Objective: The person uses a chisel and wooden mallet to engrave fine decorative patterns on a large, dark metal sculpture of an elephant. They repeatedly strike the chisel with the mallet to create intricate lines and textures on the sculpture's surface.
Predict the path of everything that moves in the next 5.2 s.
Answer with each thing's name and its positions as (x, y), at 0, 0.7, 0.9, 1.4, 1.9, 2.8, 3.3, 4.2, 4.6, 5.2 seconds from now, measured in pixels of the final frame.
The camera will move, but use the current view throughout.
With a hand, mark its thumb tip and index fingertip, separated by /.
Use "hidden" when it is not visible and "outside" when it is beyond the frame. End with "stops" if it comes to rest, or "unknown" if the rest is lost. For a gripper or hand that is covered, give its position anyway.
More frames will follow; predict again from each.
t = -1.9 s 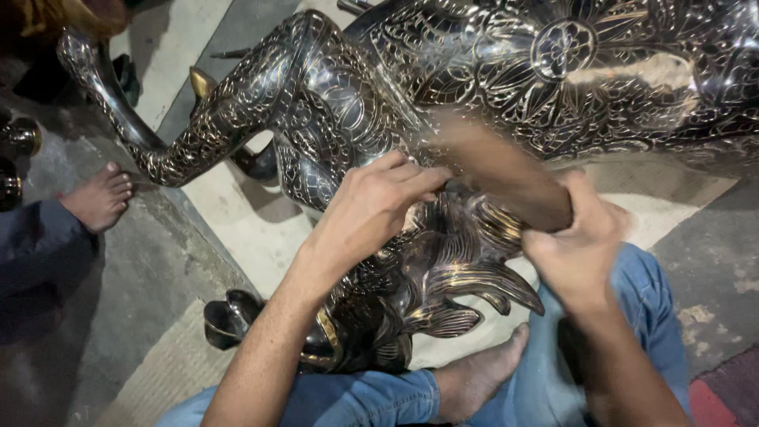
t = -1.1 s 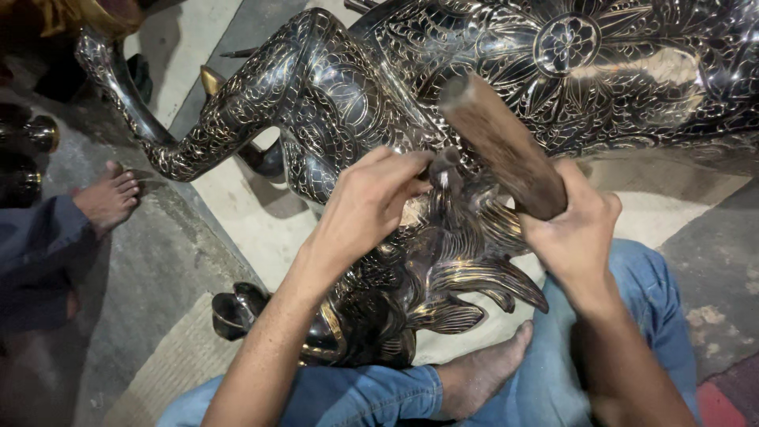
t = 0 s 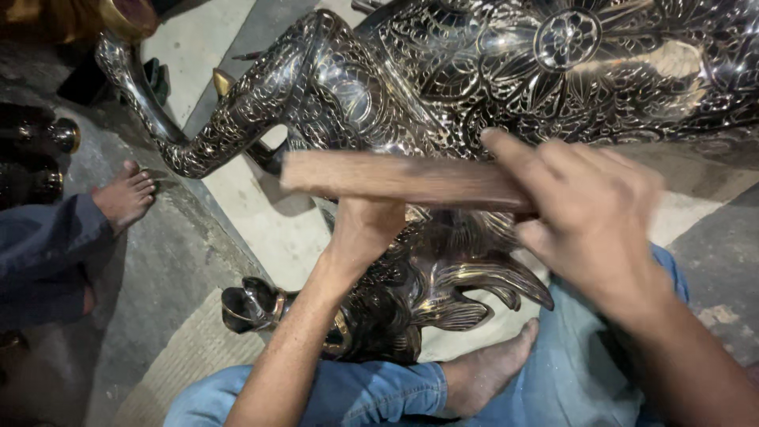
wooden mallet stick: (413, 181) (422, 181) (423, 172) (415, 167) (419, 178) (433, 158) (511, 124) (437, 167) (450, 177) (514, 134)
small metal chisel: hidden hidden hidden hidden hidden hidden (431, 180) hidden hidden (444, 164)
left hand: (395, 188)/(406, 183) (392, 194)/(408, 188) (399, 197)/(414, 186) (393, 198)/(407, 184) (395, 193)/(408, 182) (406, 192)/(421, 180) (401, 193)/(418, 175) (399, 188)/(422, 175) (400, 200)/(411, 192) (420, 182)/(435, 154)
right hand: (528, 199)/(495, 136) (525, 207)/(497, 144) (528, 192)/(503, 132) (514, 207)/(492, 147) (525, 199)/(511, 150) (539, 187)/(524, 140) (528, 189)/(523, 147) (524, 202)/(518, 161) (526, 200)/(526, 155) (517, 189)/(536, 166)

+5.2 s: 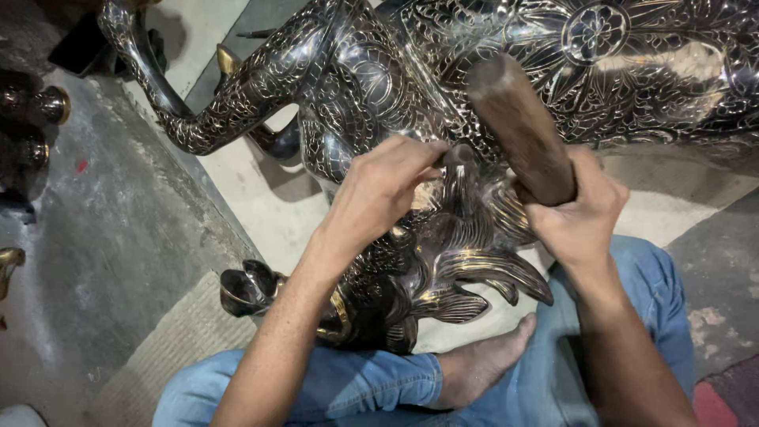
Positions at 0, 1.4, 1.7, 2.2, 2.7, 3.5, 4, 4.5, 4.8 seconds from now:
wooden mallet stick: (524, 130) (665, 149) (489, 156) (568, 160) (482, 160) (590, 149) (486, 164) (653, 174) (478, 173)
small metal chisel: (454, 155) (460, 162) (461, 163) (464, 166) (463, 165) (461, 165) (460, 165) (458, 164) (438, 151)
left hand: (429, 173)/(447, 144) (419, 177)/(449, 151) (415, 174)/(443, 162) (428, 176)/(451, 154) (416, 166)/(451, 154) (419, 179)/(445, 155) (426, 169)/(450, 159) (411, 180)/(438, 156) (410, 169)/(433, 150)
right hand: (523, 185)/(544, 163) (538, 158)/(571, 149) (550, 193)/(556, 156) (550, 195)/(562, 164) (541, 207)/(546, 165) (534, 183)/(556, 160) (554, 201)/(553, 162) (541, 172)/(575, 155) (550, 209)/(551, 170)

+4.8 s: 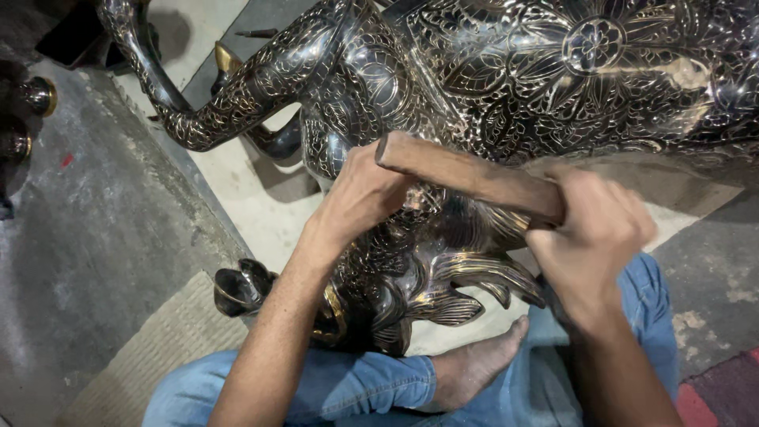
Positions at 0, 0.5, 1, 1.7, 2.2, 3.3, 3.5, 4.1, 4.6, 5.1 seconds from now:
wooden mallet stick: (474, 178) (493, 154) (426, 158) (371, 207) (386, 188) (352, 199) (340, 204) (346, 190) (391, 185) (404, 180)
small metal chisel: (437, 155) (405, 133) hidden hidden hidden hidden hidden hidden hidden hidden
left hand: (408, 172)/(431, 154) (406, 153)/(409, 135) (392, 183)/(394, 178) (420, 186)/(410, 168) (416, 193)/(403, 165) (414, 189)/(411, 172) (411, 189)/(408, 176) (410, 202)/(407, 184) (406, 192)/(405, 172) (403, 191)/(400, 177)
right hand: (543, 214)/(545, 176) (539, 202)/(542, 170) (532, 190)/(519, 114) (451, 169)/(404, 145) (470, 151)/(401, 139) (474, 161)/(420, 136) (458, 162)/(401, 129) (471, 170)/(421, 144) (465, 171)/(415, 143) (498, 184)/(448, 155)

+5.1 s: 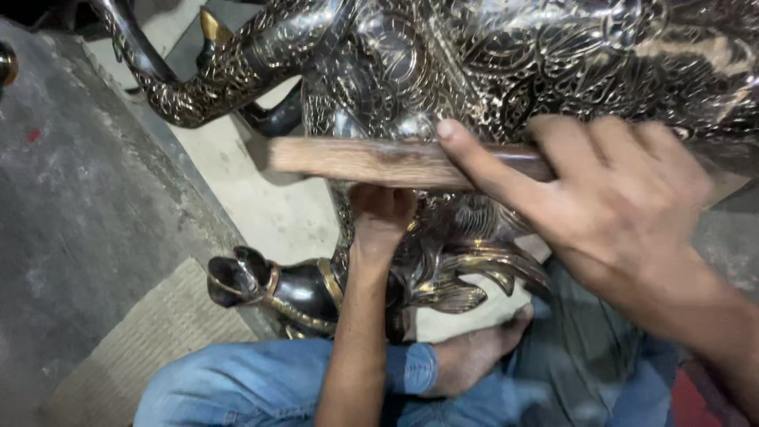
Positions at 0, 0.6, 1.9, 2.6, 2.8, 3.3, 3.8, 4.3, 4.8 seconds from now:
wooden mallet stick: (417, 165) (412, 143) (436, 146) (418, 134) (419, 131) (447, 140) (419, 132) (449, 123) (430, 110)
left hand: (405, 175)/(402, 160) (402, 171)/(409, 155) (411, 158)/(414, 161) (408, 175)/(410, 164) (406, 170)/(409, 161) (410, 163)/(423, 161) (407, 177)/(410, 168) (407, 168)/(422, 159) (404, 165)/(420, 154)
right hand: (519, 170)/(467, 138) (543, 192)/(498, 128) (550, 155)/(487, 132) (539, 145)/(510, 95) (524, 147)/(496, 87) (563, 163)/(502, 113) (530, 134)/(485, 63) (574, 155)/(515, 90) (575, 157)/(502, 88)

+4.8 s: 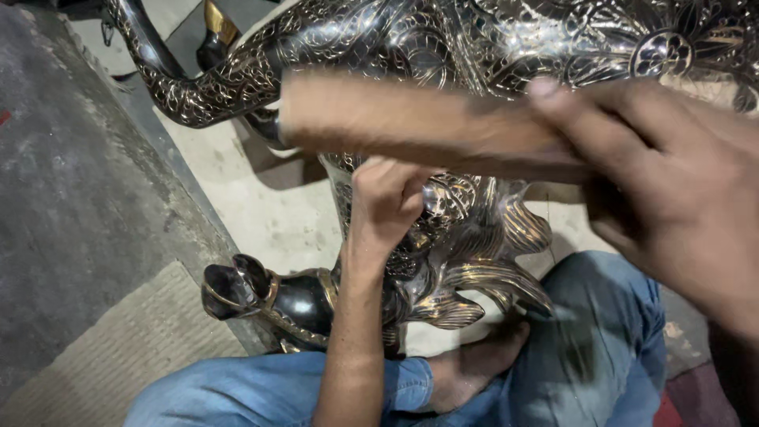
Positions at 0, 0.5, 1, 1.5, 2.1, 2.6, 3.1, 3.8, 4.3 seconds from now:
wooden mallet stick: (451, 128) (454, 125) (479, 134) (456, 113) (466, 129) (428, 97) (458, 154) (442, 141) (450, 143)
left hand: (409, 177)/(425, 168) (414, 169)/(431, 159) (420, 159)/(437, 154) (418, 166)/(426, 149) (416, 162)/(426, 148) (411, 169)/(418, 156) (411, 167)/(418, 170) (415, 168)/(420, 171) (412, 180)/(422, 164)
right hand: (589, 185)/(530, 114) (593, 175)/(526, 109) (597, 173)/(524, 109) (587, 173)/(518, 125) (568, 161)/(513, 107) (564, 154)/(523, 86) (577, 180)/(516, 131) (563, 175)/(504, 119) (553, 173)/(499, 128)

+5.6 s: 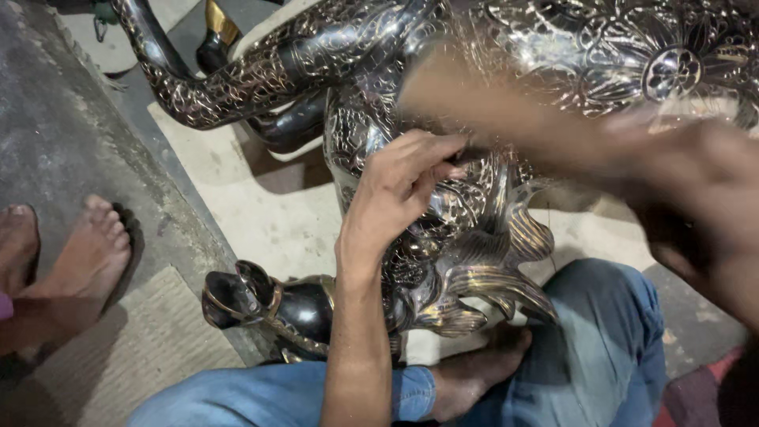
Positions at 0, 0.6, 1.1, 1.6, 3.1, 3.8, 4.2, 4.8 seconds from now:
wooden mallet stick: (540, 128) (570, 79) (513, 134) (536, 98) (488, 115) (486, 112) (554, 56) (672, 91)
small metal chisel: (465, 152) (468, 146) (456, 155) (469, 143) (451, 147) (449, 147) (454, 138) (447, 121)
left hand: (438, 165)/(466, 132) (429, 173)/(470, 121) (433, 164)/(467, 122) (439, 158)/(468, 127) (435, 161)/(444, 131) (433, 162)/(441, 140) (422, 166)/(439, 138) (447, 157)/(439, 118)
right hand: (652, 222)/(637, 155) (634, 155)/(631, 105) (621, 181)/(574, 115) (620, 193)/(628, 134) (621, 192)/(577, 119) (624, 210)/(577, 113) (613, 196)/(592, 100) (583, 180)/(638, 149)

